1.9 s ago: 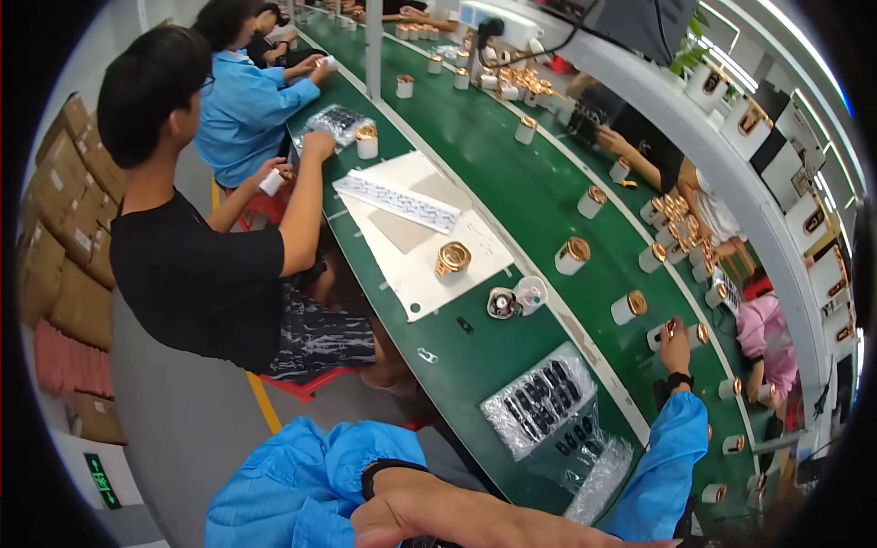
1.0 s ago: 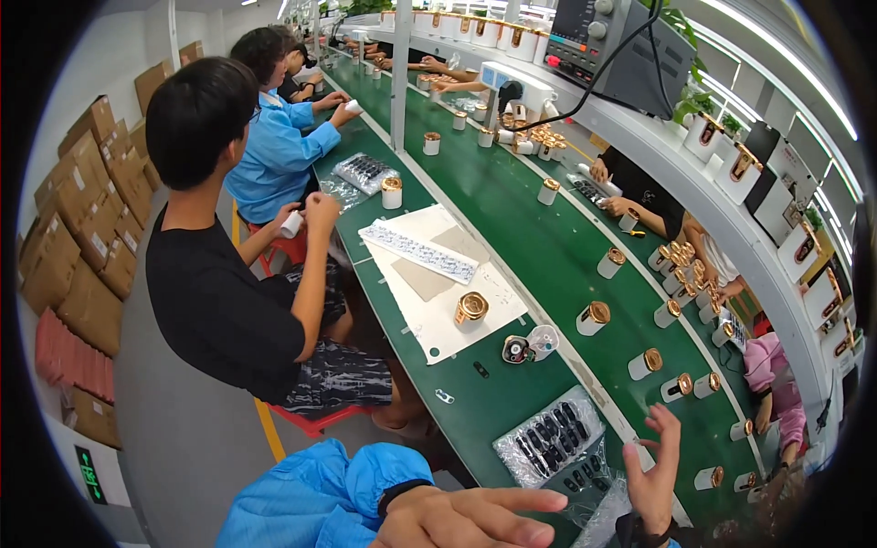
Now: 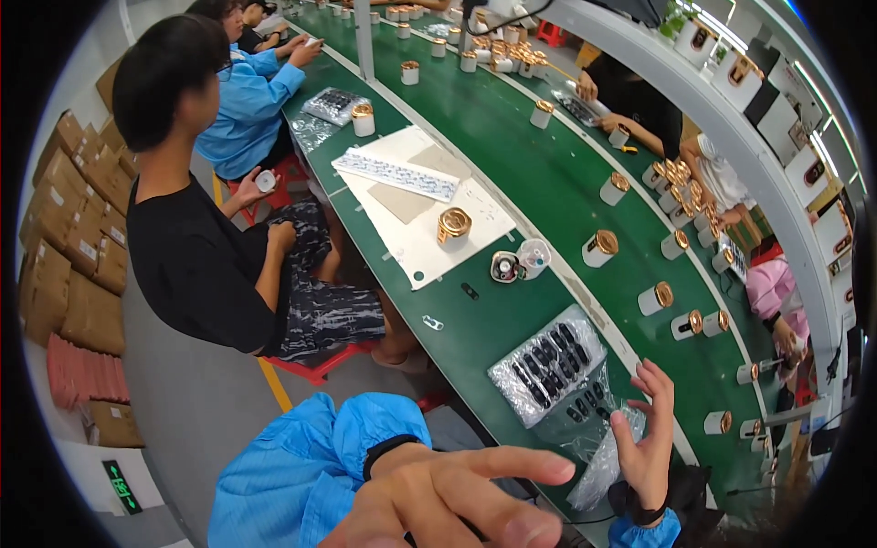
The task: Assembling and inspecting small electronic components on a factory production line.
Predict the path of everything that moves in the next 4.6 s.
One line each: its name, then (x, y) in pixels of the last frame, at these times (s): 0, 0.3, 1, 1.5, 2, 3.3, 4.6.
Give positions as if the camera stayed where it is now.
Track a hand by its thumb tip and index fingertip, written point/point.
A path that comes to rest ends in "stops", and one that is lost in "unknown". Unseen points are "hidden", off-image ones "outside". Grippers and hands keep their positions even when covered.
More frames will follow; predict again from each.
white canister with gold lid: (600, 248) (600, 248) (600, 248) (600, 248) (600, 248) (600, 248) (578, 371)
left hand: outside (486, 431)/(500, 306) (584, 408)/(562, 433) (566, 441)/(552, 453) (560, 446)/(538, 457) (562, 452)/(546, 461) (614, 348)/(622, 369)
right hand: (618, 419)/(642, 370) (632, 417)/(649, 380) (757, 527)/(673, 499) (728, 412)/(706, 421) (721, 338)/(721, 331) (640, 308)/(655, 276) (597, 413)/(604, 404)

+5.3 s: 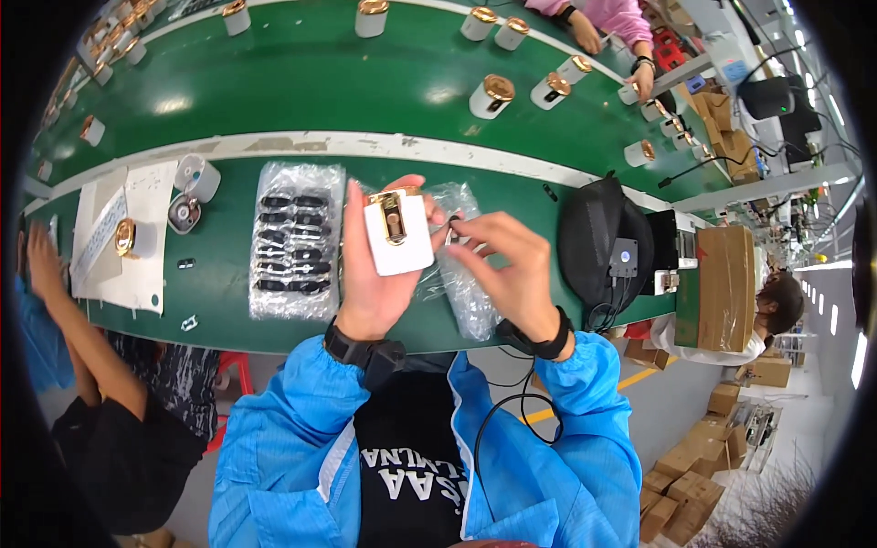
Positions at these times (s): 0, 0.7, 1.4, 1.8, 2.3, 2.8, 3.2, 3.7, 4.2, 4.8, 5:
white canister with gold lid: (399, 230) (415, 260) (415, 268) (423, 247) (446, 121) (506, 76) stops
white canister with gold lid: (639, 153) (639, 153) (639, 153) (639, 153) (639, 153) (639, 153) (650, 138) (659, 146) hidden hidden hidden
black oval faceplate: (451, 230) (444, 250) (428, 264) (439, 257) hidden hidden hidden hidden hidden hidden hidden
left hand: (341, 187)/(412, 180) (371, 204)/(436, 202) (385, 209)/(442, 203) (423, 234)/(424, 192) (425, 214)/(404, 167) (435, 266)/(441, 253) (411, 276)/(418, 266) (415, 271)/(419, 262) (430, 267)/(438, 259) stops
right hand: (457, 249)/(459, 223) (455, 248)/(446, 224) (441, 263)/(433, 241) (443, 248)/(429, 203) (442, 133)/(438, 100) (524, 63)/(531, 66) (637, 140)/(653, 149) (649, 150)/(663, 162) (553, 122)/(566, 134) (497, 187)/(505, 189) (496, 195)/(499, 197)

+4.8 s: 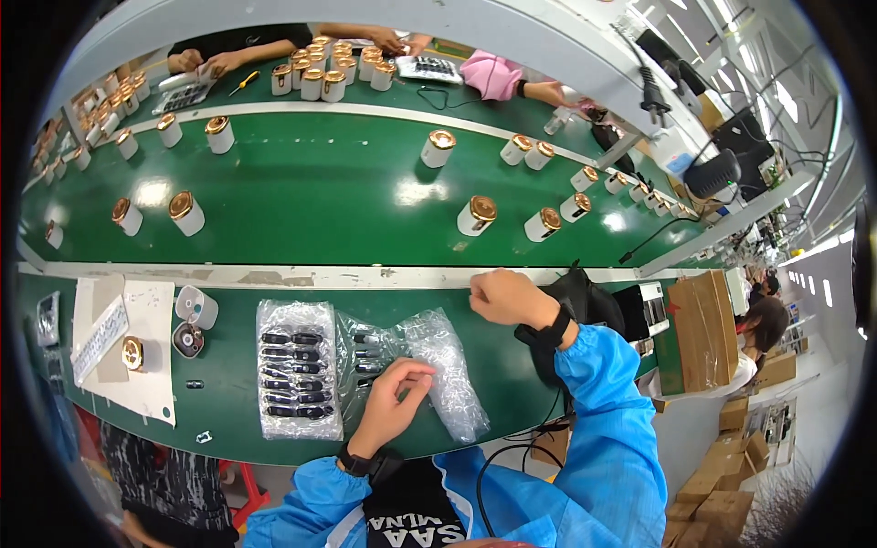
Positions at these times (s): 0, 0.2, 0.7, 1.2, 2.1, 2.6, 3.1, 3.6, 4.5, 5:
white canister with gold lid: (437, 148) (437, 148) (437, 148) (465, 140) (507, 148) stops
white canister with gold lid: (185, 212) (185, 212) (185, 212) (185, 212) (185, 212) (229, 215) (247, 212) (269, 205) (303, 196) (303, 196)
white canister with gold lid: (126, 216) (126, 216) (126, 216) (126, 216) (126, 216) (126, 216) (126, 216) (163, 223) (360, 433) (329, 380)
left hand: (428, 381)/(432, 372) (427, 381)/(434, 371) (426, 384)/(433, 374) (429, 384)/(436, 374) (439, 378)/(439, 370) (446, 373)/(444, 374) (450, 373)/(446, 373) (440, 376)/(430, 355) (365, 383)/(421, 371) (289, 337)/(324, 316)
right hand: (475, 297)/(482, 297) (474, 303)/(476, 303) (466, 158)/(448, 125) (463, 124)/(470, 140) (383, 166)/(389, 134) (255, 219)/(235, 197) (279, 215)/(234, 199) (199, 215)/(164, 202) (442, 359)/(443, 336) (389, 380)/(383, 372)

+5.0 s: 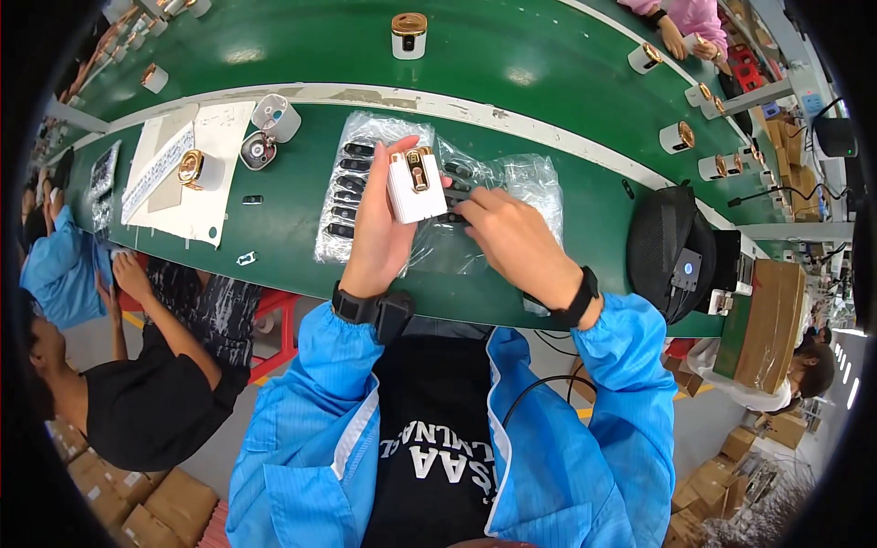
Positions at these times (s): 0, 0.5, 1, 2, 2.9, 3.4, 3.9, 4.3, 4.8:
white canister with gold lid: (417, 184) (415, 189) (419, 185) (457, 254) (461, 264) (469, 235) (468, 232) (584, 80) (587, 88)
black oval faceplate: hidden hidden (449, 212) (541, 219) (466, 266) (484, 245) hidden hidden hidden
left hand: (376, 149)/(421, 139) (381, 153)/(424, 152) (385, 149)/(427, 150) (413, 194)/(472, 203) (438, 204)/(478, 200) (470, 235)/(473, 190) (481, 249)/(473, 192) (529, 251)/(533, 207) (564, 310)/(579, 288)
right hand: (472, 229)/(469, 218) (462, 223)/(464, 214) (468, 218)/(462, 209) (537, 233)/(534, 196) (481, 273)/(478, 253) (487, 232)/(477, 189) (489, 227)/(478, 188) (589, 90)/(589, 53) (581, 35)/(573, 4)

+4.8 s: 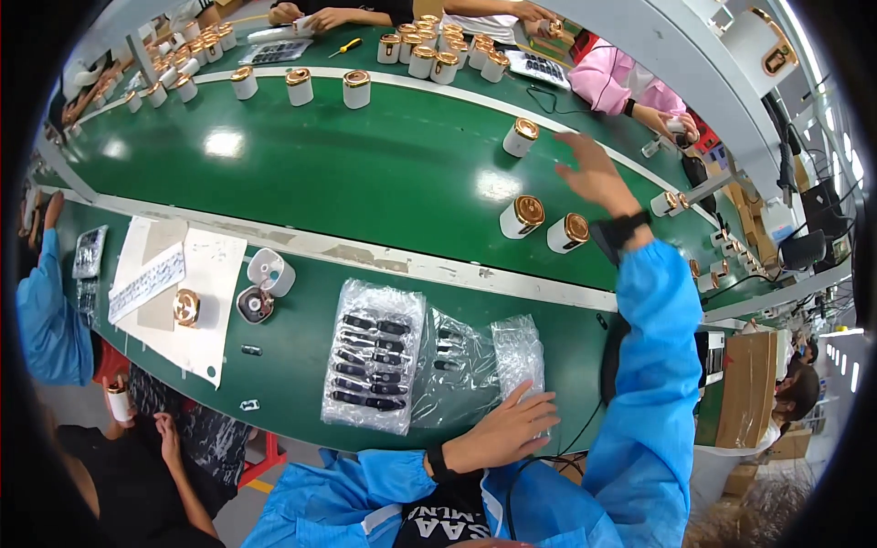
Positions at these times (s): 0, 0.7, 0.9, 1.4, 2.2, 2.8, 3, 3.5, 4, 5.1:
white canister with gold lid: (521, 137) (510, 120) (508, 124) (596, 172) stops
white canister with gold lid: (356, 89) (356, 89) (356, 89) (356, 89) (403, 100) (458, 389) (425, 393) (409, 347) (426, 405) (466, 426)
black oval faceplate: hidden hidden hidden hidden hidden hidden hidden (437, 356) (490, 378) (509, 421)
left hand: (546, 441)/(558, 421) (546, 445)/(559, 424) (546, 445)/(557, 423) (545, 444)/(551, 432) (542, 445)/(548, 435) (454, 390)/(442, 350) (424, 369)/(432, 343) (377, 308)/(415, 305) (384, 359)/(445, 344) (437, 390)/(487, 372)
right hand: (561, 171)/(555, 136) (518, 101)/(529, 124) (511, 106)/(527, 122) (423, 99)/(423, 70) (396, 77)/(429, 98) (450, 348)/(489, 345) (462, 333)/(464, 344) (447, 361)/(452, 351) (496, 389)/(495, 384) (523, 412)/(523, 402)

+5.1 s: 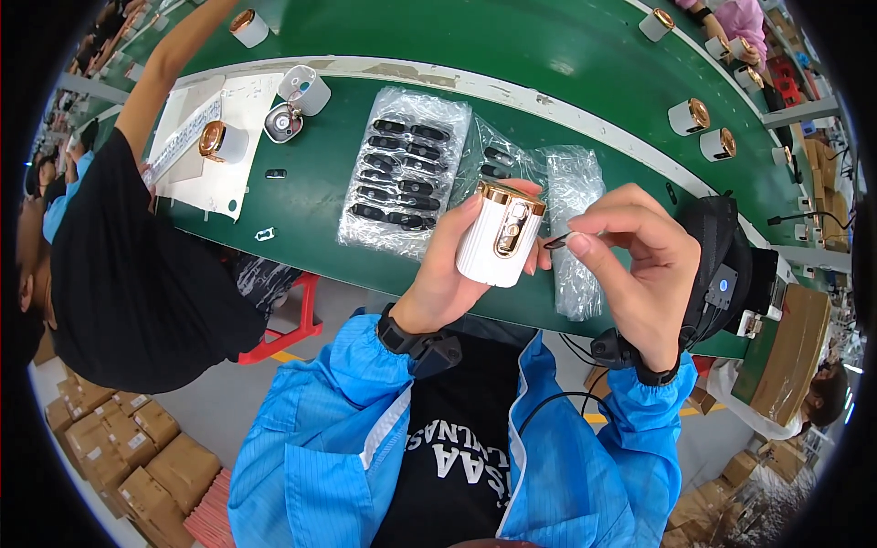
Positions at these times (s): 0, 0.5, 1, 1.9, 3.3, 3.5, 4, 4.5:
white canister with gold lid: (499, 234) (489, 232) (492, 241) (485, 183) (514, 24) (514, 24) (514, 24) hidden
black oval faceplate: (558, 242) (501, 234) (505, 245) (500, 202) hidden hidden hidden hidden
left hand: (470, 190)/(537, 188) (461, 186)/(527, 187) (469, 198)/(520, 177) (489, 210)/(482, 150) (595, 287)/(605, 258) stops
right hand: (577, 236)/(578, 220) (516, 229)/(512, 210) (523, 217)/(520, 181) (511, 178)/(504, 127) outside outside outside (371, 23)/outside

